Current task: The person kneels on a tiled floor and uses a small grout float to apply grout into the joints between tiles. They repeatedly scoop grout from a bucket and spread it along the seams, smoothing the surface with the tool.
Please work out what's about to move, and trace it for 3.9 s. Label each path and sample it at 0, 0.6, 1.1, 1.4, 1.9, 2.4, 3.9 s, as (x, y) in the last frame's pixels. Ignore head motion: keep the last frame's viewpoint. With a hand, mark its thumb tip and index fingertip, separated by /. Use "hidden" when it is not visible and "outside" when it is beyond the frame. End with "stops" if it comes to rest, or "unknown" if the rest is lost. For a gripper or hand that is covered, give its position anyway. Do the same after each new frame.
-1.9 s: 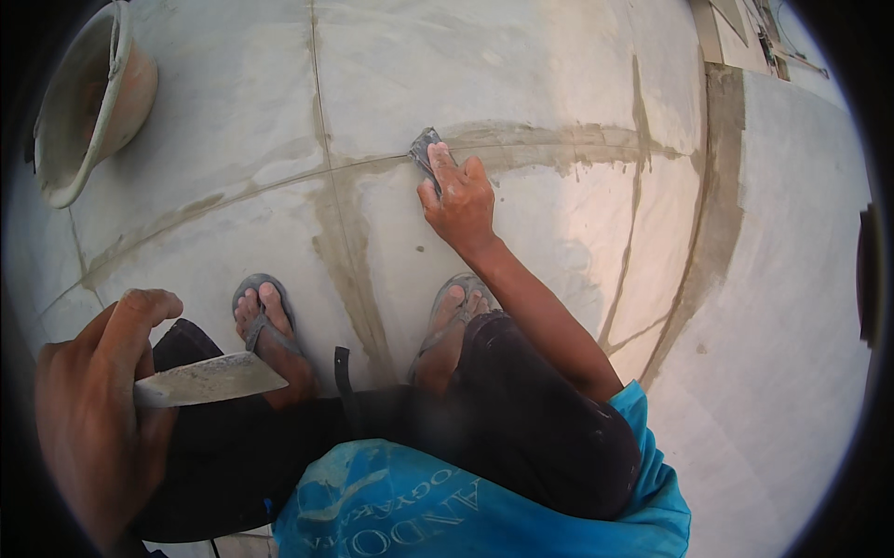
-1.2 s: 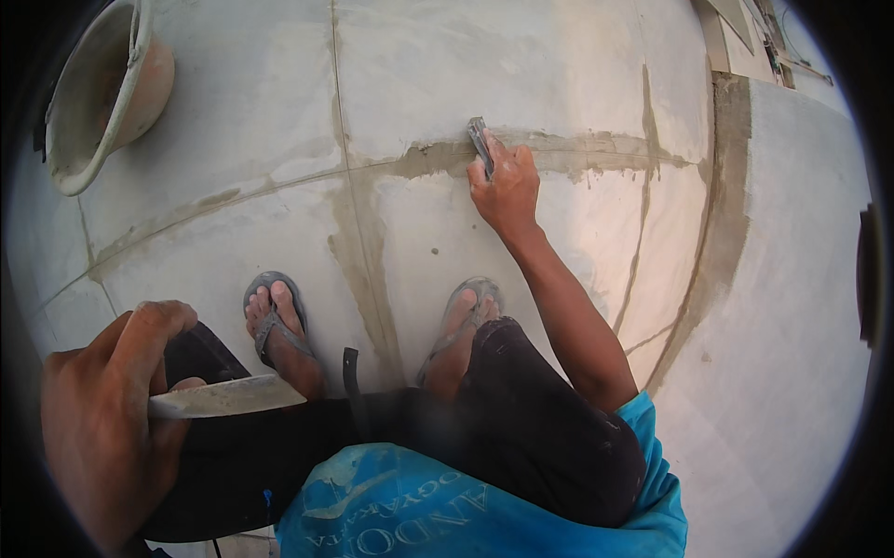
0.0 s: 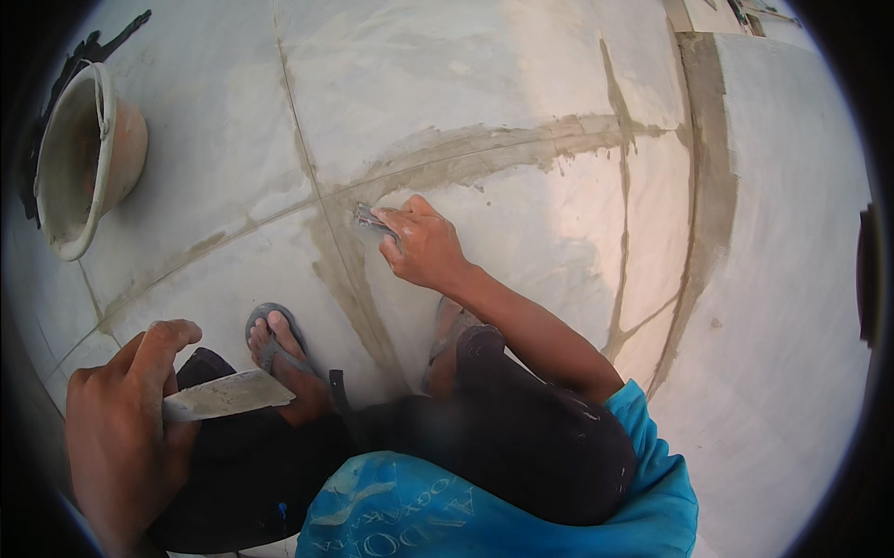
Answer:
small dark rubber grout float: (374, 222) (521, 148) (417, 199) (521, 140) (505, 136) (650, 144) (534, 169)
metal putty knife: (217, 398) (216, 409) (209, 413) (220, 398) (218, 370) (214, 335) (159, 359)
left hand: (173, 416)/(182, 341) (169, 429)/(184, 349) (173, 435)/(176, 360) (179, 410)/(197, 340) (186, 399)/(200, 324) (219, 355)/(219, 277) (161, 397)/(151, 293)
right hand: (394, 240)/(379, 214) (522, 166)/(528, 144) (427, 215)/(423, 192) (530, 163)/(530, 142) (507, 161)/(512, 141) (645, 151)/(652, 148) (543, 182)/(539, 172)

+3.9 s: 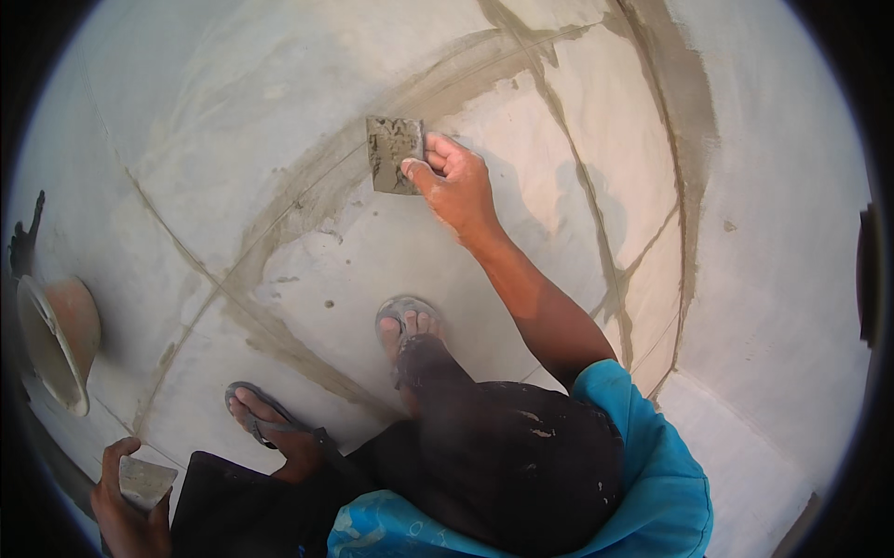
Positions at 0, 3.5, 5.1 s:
small dark rubber grout float: (395, 153) (328, 197) (255, 324)
metal putty knife: (144, 483) hidden (127, 441)
right hand: (409, 164)/(406, 151) (363, 195)/(343, 173) (278, 310)/(269, 295)

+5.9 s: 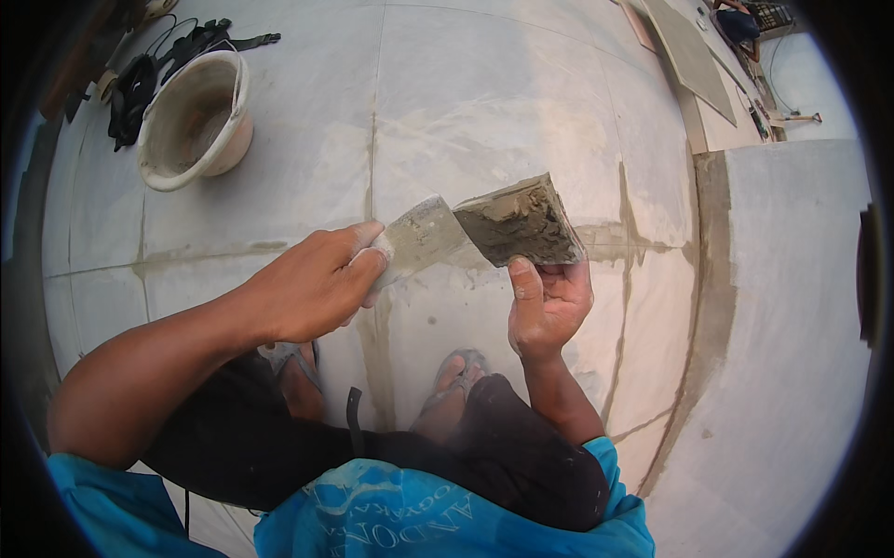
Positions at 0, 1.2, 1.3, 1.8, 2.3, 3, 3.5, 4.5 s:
small dark rubber grout float: (520, 223) (633, 245) (615, 246) (614, 252) (616, 260) (609, 256) (605, 257) (606, 277)
metal putty knife: (408, 243) (556, 250) (548, 251) (557, 263) (548, 256) (542, 253) (543, 256) (538, 283)
left hand: (378, 251)/(375, 271) (537, 252)/(547, 260) (530, 251)/(539, 259) (536, 260)/(544, 274) (539, 261)/(546, 270) (530, 251)/(535, 266) (534, 259)/(541, 270) (519, 280)/(523, 295)
right hand: (515, 261)/(538, 223) (626, 283)/(642, 255) (610, 283)/(629, 253) (613, 282)/(627, 253) (616, 289)/(633, 262) (611, 283)/(623, 261) (597, 283)/(617, 262) (616, 294)/(621, 256)

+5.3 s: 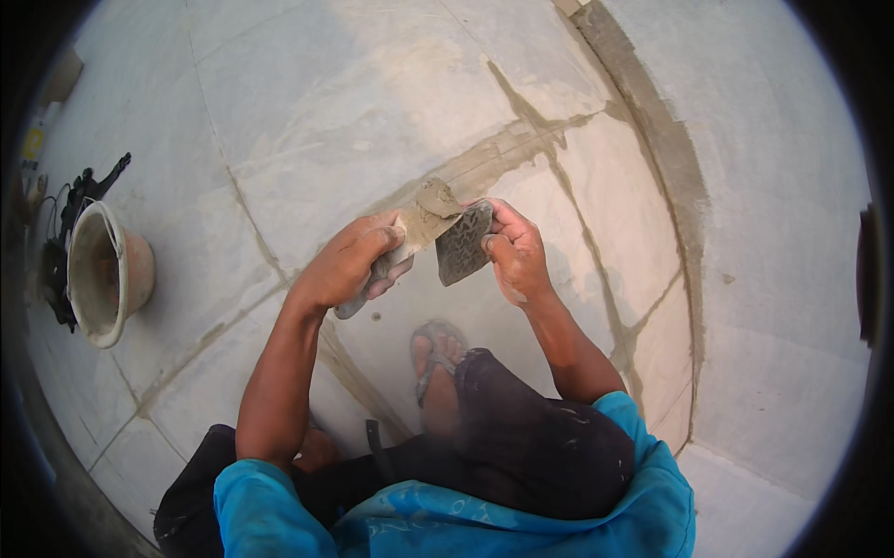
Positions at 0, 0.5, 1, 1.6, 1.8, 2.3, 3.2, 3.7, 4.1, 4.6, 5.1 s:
small dark rubber grout float: (465, 243) (498, 168) (474, 211) (118, 297) (102, 332) (69, 268) (154, 250) (149, 276) (154, 290) (151, 292) (149, 277)
metal putty knife: (418, 229) (428, 219) (414, 192) (120, 304) (135, 354) (106, 366) (123, 352) (111, 347) (117, 354) (115, 358) (107, 339)
grout-stained plastic bucket: (108, 273) (108, 273) (108, 273) (108, 273) (108, 273) (109, 279) (167, 279) (168, 281) (170, 282) (166, 285) (162, 256)
left hand: (394, 232)/(418, 245) (410, 229)/(423, 241) (390, 201)/(415, 204) (127, 315)/(130, 282) (130, 357)/(131, 329) (101, 340)/(111, 340) (144, 337)/(138, 330) (135, 334)/(129, 320) (141, 342)/(133, 326) (140, 344)/(131, 331) (129, 319)/(128, 307)
right hand: (487, 238)/(468, 203) (506, 204)/(516, 175) (491, 228)/(487, 199) (163, 275)/(103, 298) (123, 317)/(93, 338) (74, 271)/(66, 257) (159, 265)/(161, 253) (153, 288)/(151, 280) (154, 280)/(154, 277) (161, 301)/(160, 293) (152, 265)/(153, 252)

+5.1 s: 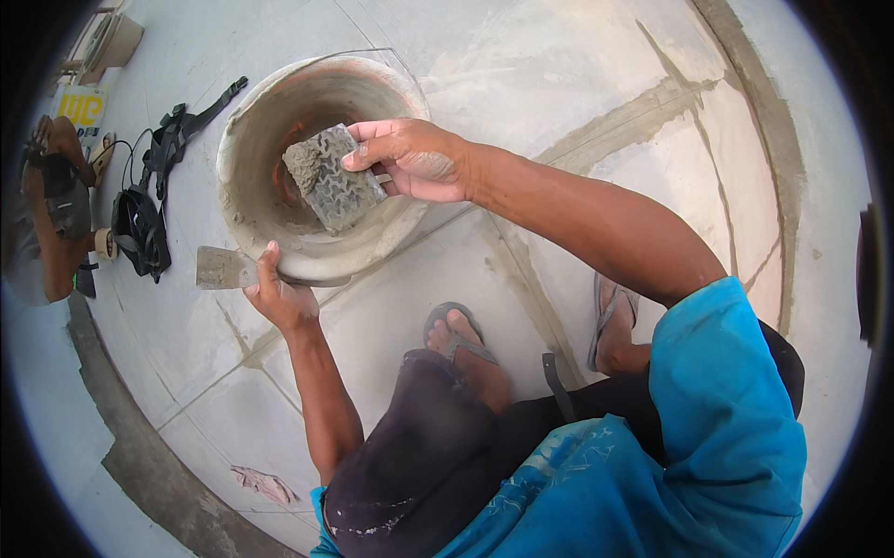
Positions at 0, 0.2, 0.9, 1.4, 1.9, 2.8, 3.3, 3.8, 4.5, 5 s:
small dark rubber grout float: (332, 177) (604, 127) (748, 324) (739, 296) (734, 298) (727, 304) (732, 285) (721, 302) (703, 326) (715, 305)
metal putty knife: (235, 271) (255, 180) (302, 181) (494, 143) (713, 130) (750, 119) (748, 140) (735, 130) (734, 134) (733, 139)
grout-stained plastic bucket: (321, 167) (343, 88) (363, 31) (363, 31) (363, 31) hidden hidden hidden hidden hidden
left hand: (273, 242)/(268, 229) (277, 148)/(282, 140) (320, 122)/(305, 145) (523, 160)/(479, 176) (715, 149)/(691, 146) (747, 131)/(732, 129) (747, 155)/(729, 149) (736, 148)/(713, 138) (735, 151)/(713, 143) (733, 156)/(711, 146)
right hand: (350, 158)/(334, 150) (637, 117)/(605, 88) (749, 326)/(752, 325) (733, 303)/(740, 294) (733, 306)/(737, 296) (719, 305)/(726, 302) (731, 300)/(735, 292) (710, 301)/(717, 301) (695, 327)/(701, 326) (710, 326)/(713, 315)

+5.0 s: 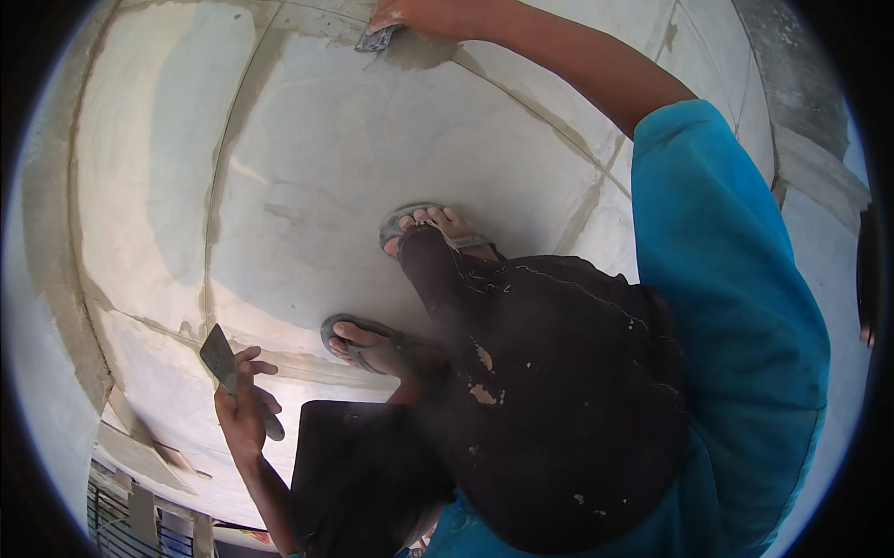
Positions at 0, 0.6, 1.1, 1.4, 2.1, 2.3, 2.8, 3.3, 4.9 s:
small dark rubber grout float: (376, 38) (439, 40) (363, 77) (290, 16) (462, 124) (574, 118) (418, 42) (608, 141) (589, 134)
metal putty knife: (228, 370) (231, 370) (236, 377) (245, 371) (248, 349) (249, 362) (243, 358) (252, 354) (239, 364)
left hand: (242, 359)/(255, 350) (246, 360)/(260, 353) (246, 371)/(261, 362) (259, 362)/(274, 356) (261, 346)/(275, 343) (262, 357)/(276, 352) (258, 355)/(269, 349) (265, 348)/(277, 341) (254, 357)/(264, 348)
right hand: (420, 28)/(397, 29) (437, 87)/(431, 61) (372, 70)/(362, 60) outside (489, 135)/(487, 112) (565, 127)/(571, 122) (411, 60)/(422, 52) (604, 159)/(614, 138) (585, 145)/(585, 137)

